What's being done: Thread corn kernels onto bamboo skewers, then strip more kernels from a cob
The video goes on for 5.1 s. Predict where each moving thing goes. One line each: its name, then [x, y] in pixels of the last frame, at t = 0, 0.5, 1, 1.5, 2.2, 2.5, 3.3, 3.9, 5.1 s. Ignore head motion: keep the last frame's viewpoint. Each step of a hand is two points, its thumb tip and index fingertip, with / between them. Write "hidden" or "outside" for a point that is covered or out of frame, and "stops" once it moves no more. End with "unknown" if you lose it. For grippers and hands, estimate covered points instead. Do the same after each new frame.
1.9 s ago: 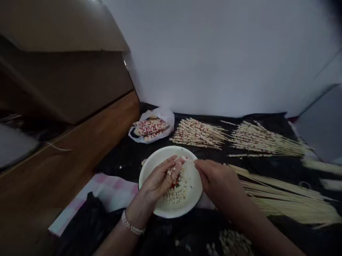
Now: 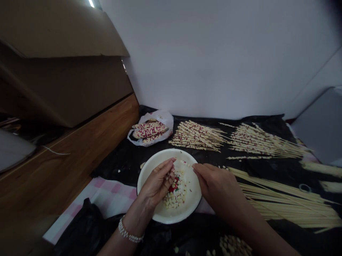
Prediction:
left hand: [174, 164]/[174, 158] [172, 164]/[171, 157] [171, 163]/[170, 157] [170, 164]/[170, 156] [176, 166]/[176, 162] [176, 175]/[176, 156] [174, 165]/[175, 159] [173, 166]/[172, 157] [170, 163]/[170, 155]
right hand: [201, 174]/[194, 174] [199, 176]/[193, 179] [199, 177]/[193, 179] [199, 178]/[193, 181] [196, 179]/[191, 182] [197, 175]/[194, 177] [198, 176]/[195, 179] stops

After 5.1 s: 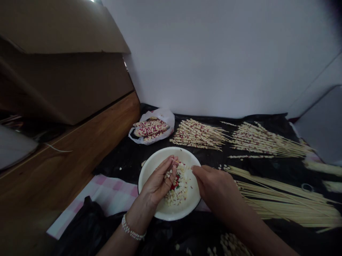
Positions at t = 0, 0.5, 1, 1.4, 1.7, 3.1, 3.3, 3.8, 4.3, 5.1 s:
left hand: [171, 161]/[171, 154] [174, 161]/[173, 156] [177, 163]/[178, 159] [179, 170]/[178, 158] [176, 166]/[176, 156] [172, 164]/[169, 154] [172, 161]/[170, 154] [174, 163]/[173, 157] [177, 164]/[177, 160] [173, 164]/[174, 156]

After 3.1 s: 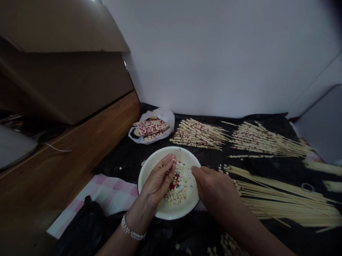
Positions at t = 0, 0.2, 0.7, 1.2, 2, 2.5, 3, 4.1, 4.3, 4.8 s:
left hand: [172, 164]/[169, 154] [172, 161]/[170, 154] [174, 162]/[173, 156] [177, 164]/[177, 159] [173, 164]/[174, 156] [176, 166]/[175, 156] [171, 163]/[171, 154] stops

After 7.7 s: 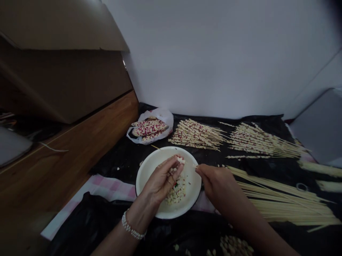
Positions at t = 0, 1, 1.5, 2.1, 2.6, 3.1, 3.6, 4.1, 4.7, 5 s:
bamboo skewer with corn kernels: [192, 167] [191, 159] [191, 162] [192, 160] [189, 161] [188, 163] [188, 165] stops
handful of corn kernels: [174, 169] [175, 180] [175, 185] [175, 179] [173, 172] [171, 172] stops
left hand: [178, 161]/[177, 157] [177, 168]/[182, 161] [179, 194]/[183, 183] [181, 174]/[182, 170] [176, 166]/[175, 157] [174, 163]/[175, 157] [175, 162]/[176, 157] [173, 161]/[174, 157] [173, 162]/[173, 158] [175, 164]/[175, 161]
right hand: [201, 174]/[198, 182] [208, 173]/[196, 170] [204, 175]/[195, 172] [202, 172]/[196, 172] [199, 172]/[191, 168] [199, 174]/[191, 170] [199, 175]/[190, 172] [199, 175]/[190, 171] [200, 176]/[190, 170] [202, 177]/[192, 172]

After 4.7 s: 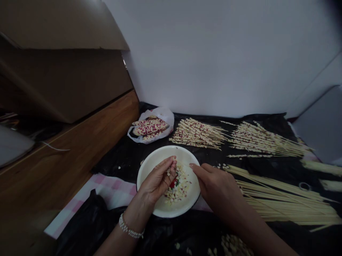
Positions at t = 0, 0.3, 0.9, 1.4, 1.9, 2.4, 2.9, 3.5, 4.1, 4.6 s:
left hand: [173, 161]/[174, 157] [175, 162]/[176, 160] [180, 167]/[181, 166] [176, 164]/[177, 158] [174, 163]/[174, 156] [171, 160]/[174, 157] [175, 162]/[175, 159] [178, 165]/[180, 163] [178, 168]/[178, 158] [174, 164]/[175, 157]
right hand: [200, 175]/[191, 169] [202, 176]/[193, 171] [200, 180]/[190, 177] [200, 173]/[194, 173] [200, 175]/[191, 170] [198, 176]/[190, 170] [200, 177]/[190, 171] [197, 181]/[188, 177] [200, 174]/[192, 169] [200, 175]/[192, 173]

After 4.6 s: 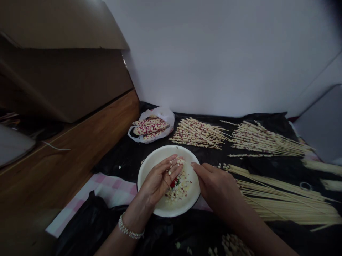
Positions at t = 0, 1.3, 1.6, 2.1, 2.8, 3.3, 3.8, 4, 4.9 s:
handful of corn kernels: [172, 169] [170, 171] [171, 174] [174, 177] [174, 171] [170, 173] [169, 173] [170, 173] [174, 173]
right hand: [200, 174]/[193, 172] [199, 178]/[189, 170] [199, 180]/[189, 174] [195, 181]/[187, 170] [202, 176]/[191, 170] [201, 177]/[190, 170] [201, 178]/[191, 171] [202, 180]/[190, 173] [199, 176]/[190, 172]

